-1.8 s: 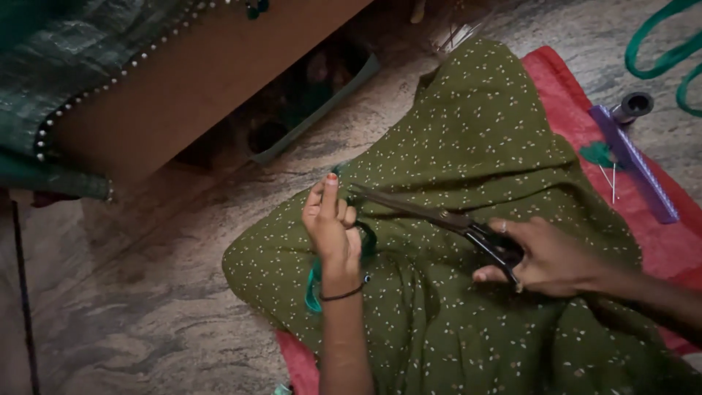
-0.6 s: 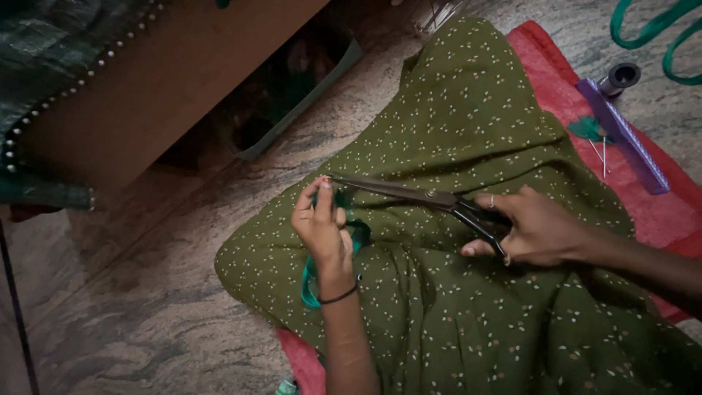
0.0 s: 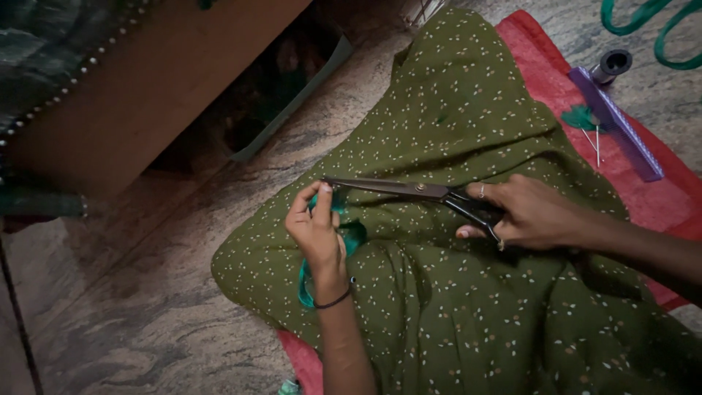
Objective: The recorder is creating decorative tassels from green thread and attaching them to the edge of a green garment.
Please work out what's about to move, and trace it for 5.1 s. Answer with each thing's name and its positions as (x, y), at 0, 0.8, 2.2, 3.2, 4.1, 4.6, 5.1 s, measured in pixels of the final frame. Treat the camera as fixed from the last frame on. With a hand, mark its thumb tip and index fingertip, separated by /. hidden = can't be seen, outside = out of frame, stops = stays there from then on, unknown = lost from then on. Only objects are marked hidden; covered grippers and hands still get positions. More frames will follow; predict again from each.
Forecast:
black-handled scissors: (433, 192) (524, 203) (468, 210) stops
green thread bundle: (307, 274) (338, 233) (290, 267) (291, 261) (301, 259) (303, 252) (303, 251)
sewing needle: (598, 146) (598, 146) hidden (372, 175) (358, 179) stops
left hand: (324, 188)/(323, 183) (315, 189)/(316, 185) (337, 194)/(338, 187) (347, 193)/(348, 187) (342, 189)/(344, 183) (337, 186)/(341, 179) (335, 185)/(343, 183)
right hand: (458, 237)/(466, 206) (554, 216)/(537, 195) (547, 124)/(557, 118) (378, 175)/(378, 176) (373, 176)/(376, 179) (369, 178)/(367, 180) (368, 177)/(364, 179)

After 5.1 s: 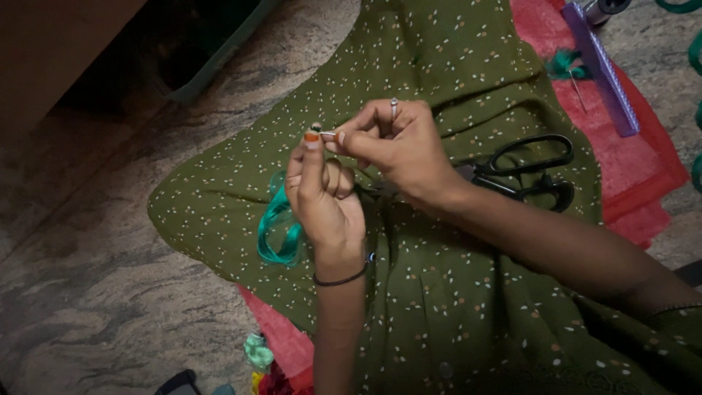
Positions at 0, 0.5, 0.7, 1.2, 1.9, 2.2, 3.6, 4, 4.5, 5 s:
sewing needle: (328, 134) (327, 141) hidden hidden hidden hidden hidden hidden hidden (361, 153)
left hand: (307, 143)/(316, 141) (303, 142)/(314, 141) (312, 141)/(319, 137) (329, 146)/(337, 145) (358, 162)/(349, 139) (364, 164)/(355, 146) (311, 161)/(348, 140) (342, 161)/(348, 155) (333, 152)/(321, 140) (341, 162)/(333, 153)
right hand: (345, 135)/(341, 137) (343, 148)/(337, 152) (346, 151)/(332, 132) (349, 148)/(339, 137) (367, 142)/(363, 148) (372, 142)/(369, 148) (362, 145)/(359, 151) (369, 147)/(366, 154) (366, 163)/(361, 168) (374, 158)/(368, 153)

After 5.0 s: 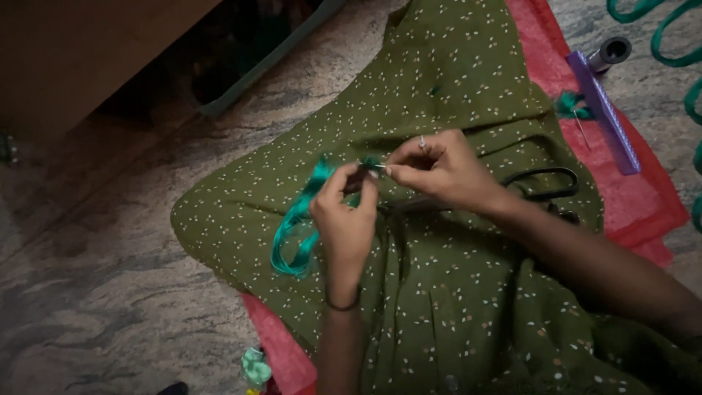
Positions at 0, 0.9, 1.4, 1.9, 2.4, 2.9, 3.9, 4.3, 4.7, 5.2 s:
green thread bundle: (292, 219) (289, 224) (287, 229) (366, 153) (388, 31) (417, 39) (403, 76) (412, 68) (459, 77) (480, 27)
sewing needle: (383, 167) (388, 151) (379, 162) (395, 121) outside outside outside outside outside hidden
left hand: (365, 173)/(358, 164) (354, 175)/(362, 175) (345, 162)/(351, 156) (359, 180)/(359, 176) (314, 192)/(320, 189) (359, 113)/(341, 78) outside outside/(368, 5) (436, 39)/outside (465, 146)/(459, 138)
right hand: (395, 173)/(389, 168) (398, 165)/(399, 156) (389, 173)/(390, 164) (410, 130)/(408, 122) outside outside outside outside outside unknown

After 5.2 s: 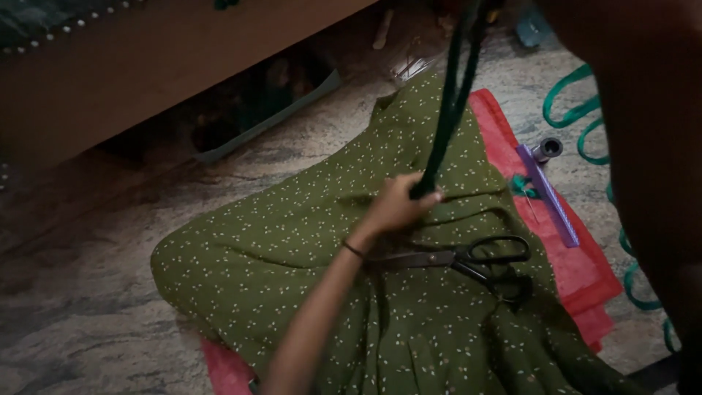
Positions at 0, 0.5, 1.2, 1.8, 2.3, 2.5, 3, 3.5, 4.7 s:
green thread bundle: (452, 104) (457, 100) (432, 124) (446, 105) (454, 52) (429, 123) (430, 131) (423, 154) (423, 160)
purple comb: (547, 195) (547, 195) (547, 195) (528, 192) (533, 173) (542, 114) (411, 144) (455, 90) (392, 158)
left hand: (437, 196)/(432, 190) (363, 116)/(358, 90) (415, 68)/(420, 63) outside/(455, 15) (430, 79)/(434, 76) (407, 159)/(410, 158) (396, 181)/(399, 179) (385, 188)/(395, 185) (376, 205)/(386, 204)

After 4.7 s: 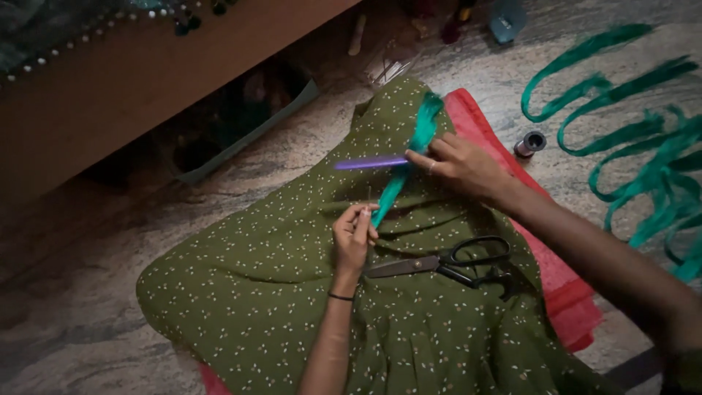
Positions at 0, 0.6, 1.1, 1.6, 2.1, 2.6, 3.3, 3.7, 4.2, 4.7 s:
green thread bundle: (408, 162) (397, 172) (397, 168) (397, 167) (392, 170) (396, 167) (395, 162) (401, 165) (378, 195) (368, 183)
sewing needle: (370, 197) (354, 193) hidden hidden hidden hidden hidden hidden hidden (351, 126)
purple comb: (378, 163) (385, 134) (433, 61) (430, 68) (392, 92) (429, 102) (452, 121) (498, 196) (499, 206) (500, 218)
left hand: (366, 210)/(377, 209) (349, 208)/(358, 203) (344, 209)/(346, 207) (344, 210)/(343, 210) (343, 210)/(342, 210) (348, 213)/(345, 210) (348, 210)/(343, 208) (343, 206)/(348, 201) (359, 187)/(370, 172) (352, 150)/(352, 139)
right hand: (442, 156)/(417, 144) (447, 137)/(425, 124) (448, 110)/(449, 99) (467, 104)/(456, 90) (446, 133)/(432, 120) (473, 141)/(468, 127) (494, 149)/(486, 133) (502, 188)/(504, 177) (369, 177)/(366, 175) (354, 95)/(356, 98)

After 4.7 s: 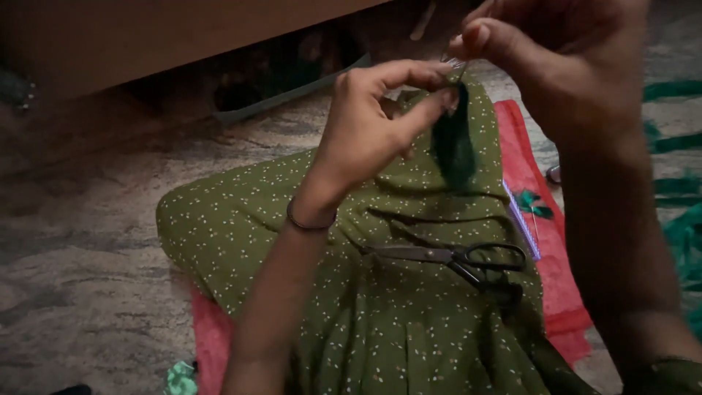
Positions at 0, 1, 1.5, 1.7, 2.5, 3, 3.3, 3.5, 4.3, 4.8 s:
green thread bundle: (453, 137) (451, 84) (478, 63) (481, 76) (499, 152) (500, 158) (497, 148) (497, 148) (500, 151) (506, 138)
left hand: (445, 100)/(445, 90) (481, 151)/(485, 145) (427, 154)/(431, 154) (402, 145)/(407, 140) (279, 21)/(278, 15) outside outside outside outside outside

